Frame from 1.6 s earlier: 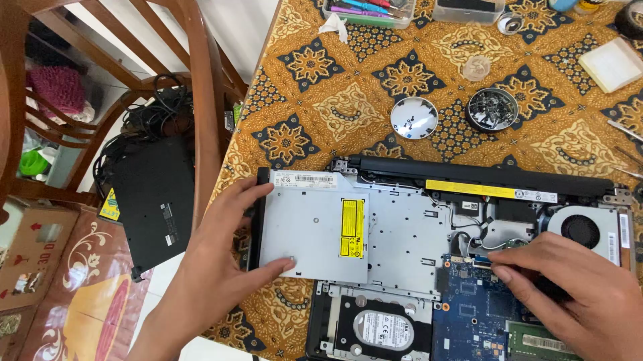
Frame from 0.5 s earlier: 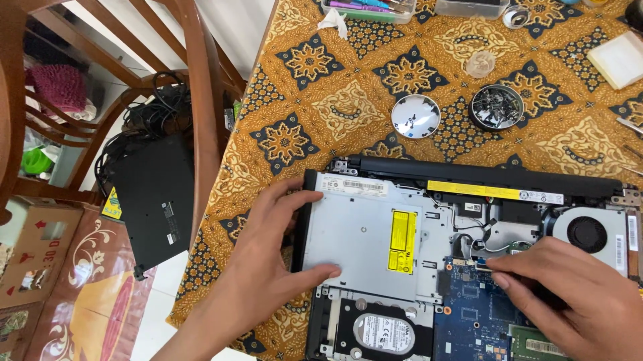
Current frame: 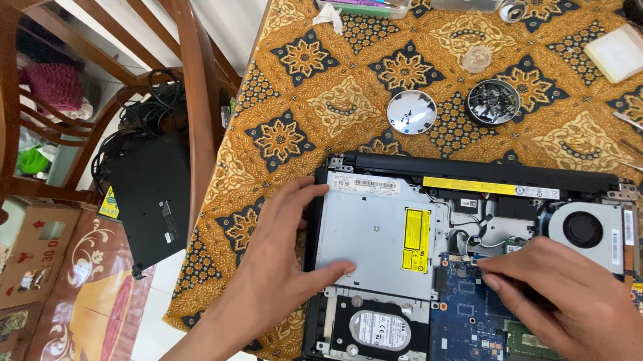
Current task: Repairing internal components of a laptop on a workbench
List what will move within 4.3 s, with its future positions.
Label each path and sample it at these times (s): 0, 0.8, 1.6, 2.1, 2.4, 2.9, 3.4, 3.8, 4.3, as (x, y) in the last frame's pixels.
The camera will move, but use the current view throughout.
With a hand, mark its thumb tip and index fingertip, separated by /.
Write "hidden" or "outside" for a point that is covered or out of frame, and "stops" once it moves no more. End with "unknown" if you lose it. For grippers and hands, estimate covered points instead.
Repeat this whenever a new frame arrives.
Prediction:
silver optical drive with yellow label: (374, 234) (380, 233) (382, 234) (383, 235) (383, 236) (376, 237) (379, 235) (386, 236) (387, 236)
left hand: (350, 266)/(325, 189) (342, 265)/(324, 204) (358, 288)/(339, 200) (359, 286)/(335, 208) (358, 287)/(337, 213) (347, 283)/(322, 210) (349, 283)/(327, 208) (358, 283)/(330, 207) (348, 267)/(326, 207)
right hand: (489, 281)/(477, 260) (469, 318)/(451, 289) (473, 319)/(451, 288) (484, 326)/(454, 292) (470, 344)/(448, 293) (482, 327)/(449, 296) (485, 329)/(450, 299) (487, 331)/(450, 298) (487, 341)/(449, 298)

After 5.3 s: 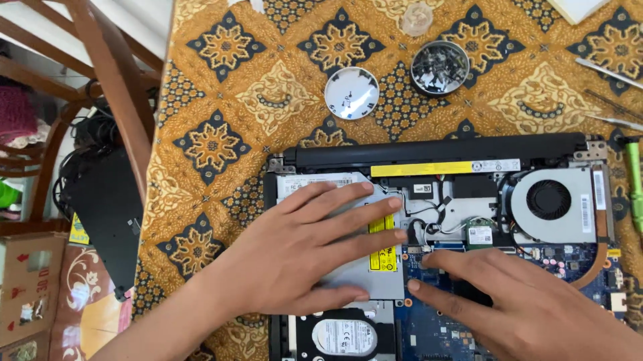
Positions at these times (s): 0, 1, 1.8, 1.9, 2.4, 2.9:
left hand: (367, 297)/(402, 236) (374, 286)/(394, 215) (370, 286)/(392, 219) stops
right hand: (457, 310)/(415, 286) (456, 309)/(415, 287) (453, 316)/(414, 287) (451, 323)/(413, 288) (444, 342)/(412, 287) (451, 311)/(413, 288)

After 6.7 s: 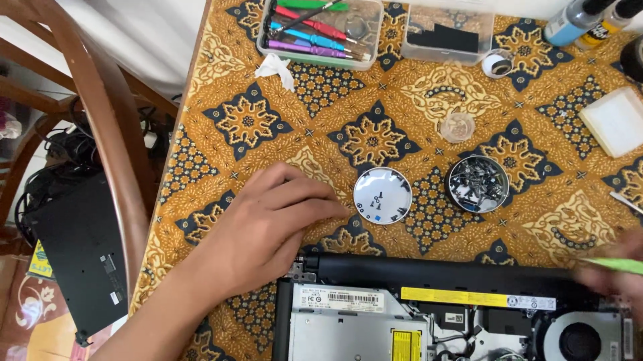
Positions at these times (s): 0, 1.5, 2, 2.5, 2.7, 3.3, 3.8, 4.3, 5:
green precision screwdriver: (615, 264) (461, 246) (476, 311) outside outside outside outside outside outside
tiny screw: hidden (350, 268) (372, 305) outside outside hidden hidden hidden hidden
left hand: (309, 209)/(348, 209) (354, 293)/(355, 259) (362, 323)/(361, 305) outside outside outside outside outside outside
right hand: (603, 272)/(607, 252) (427, 251)/(431, 238) (427, 311)/(448, 281) outside outside outside outside outside outside

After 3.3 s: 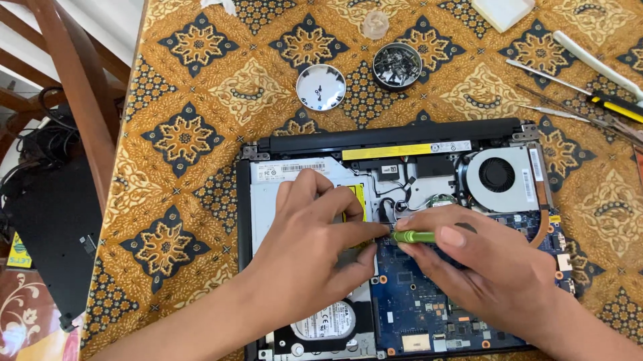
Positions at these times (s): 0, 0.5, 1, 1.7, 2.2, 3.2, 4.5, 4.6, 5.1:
left hand: (378, 248)/(389, 231) (363, 244)/(387, 229) (348, 232)/(371, 220) (355, 241)/(372, 234) (357, 236)/(372, 232) stops
right hand: (415, 251)/(440, 225) (411, 252)/(430, 218) (410, 250)/(428, 214) (430, 237)/(410, 228) (421, 233)/(396, 228) (424, 249)/(400, 232) (421, 242)/(403, 229) (420, 245)/(404, 230) (419, 242)/(409, 228)

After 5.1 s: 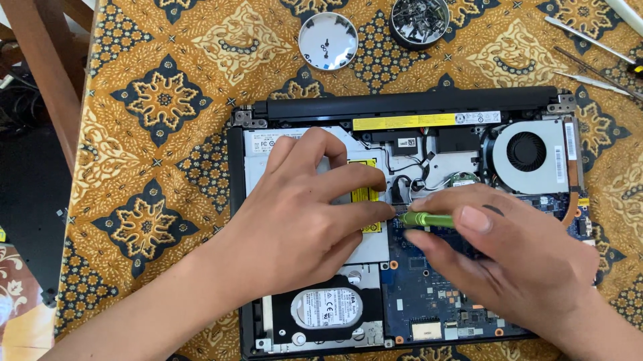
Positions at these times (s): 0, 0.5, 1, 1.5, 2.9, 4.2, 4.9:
green precision screwdriver: (443, 220) (447, 221) (443, 228) (444, 230) (435, 232) stops
left hand: (370, 216)/(390, 211) (363, 211)/(387, 208) (357, 211)/(381, 209) (356, 212)/(381, 208) stops
right hand: (438, 223)/(427, 207) (440, 226)/(425, 207) (430, 239)/(449, 216) (433, 234)/(425, 209) (425, 244)/(443, 224) (417, 235)/(437, 219) (418, 237)/(428, 217)

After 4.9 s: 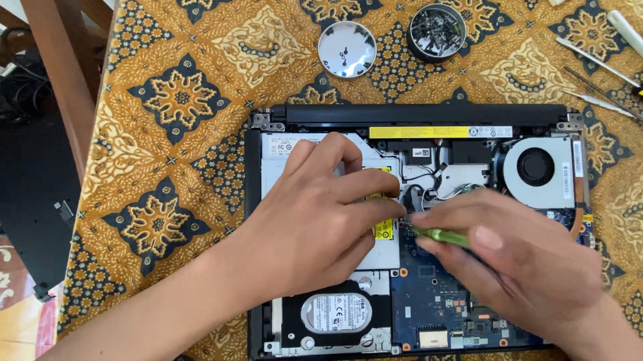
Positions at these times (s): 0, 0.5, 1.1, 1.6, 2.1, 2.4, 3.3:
green precision screwdriver: (455, 238) (455, 238) (451, 234) (455, 240) (460, 245) (465, 235) (629, 199)
left hand: (372, 218)/(399, 212) (374, 221)/(398, 210) (370, 218)/(395, 209) (368, 214)/(392, 207) (368, 217)/(394, 209) (370, 223)/(397, 209) (392, 291)/(380, 150)
right hand: (435, 245)/(450, 225) (422, 242)/(462, 218) (442, 249)/(466, 224) (444, 246)/(436, 220) (434, 259)/(465, 225) (426, 236)/(471, 216) (559, 221)/(586, 198)

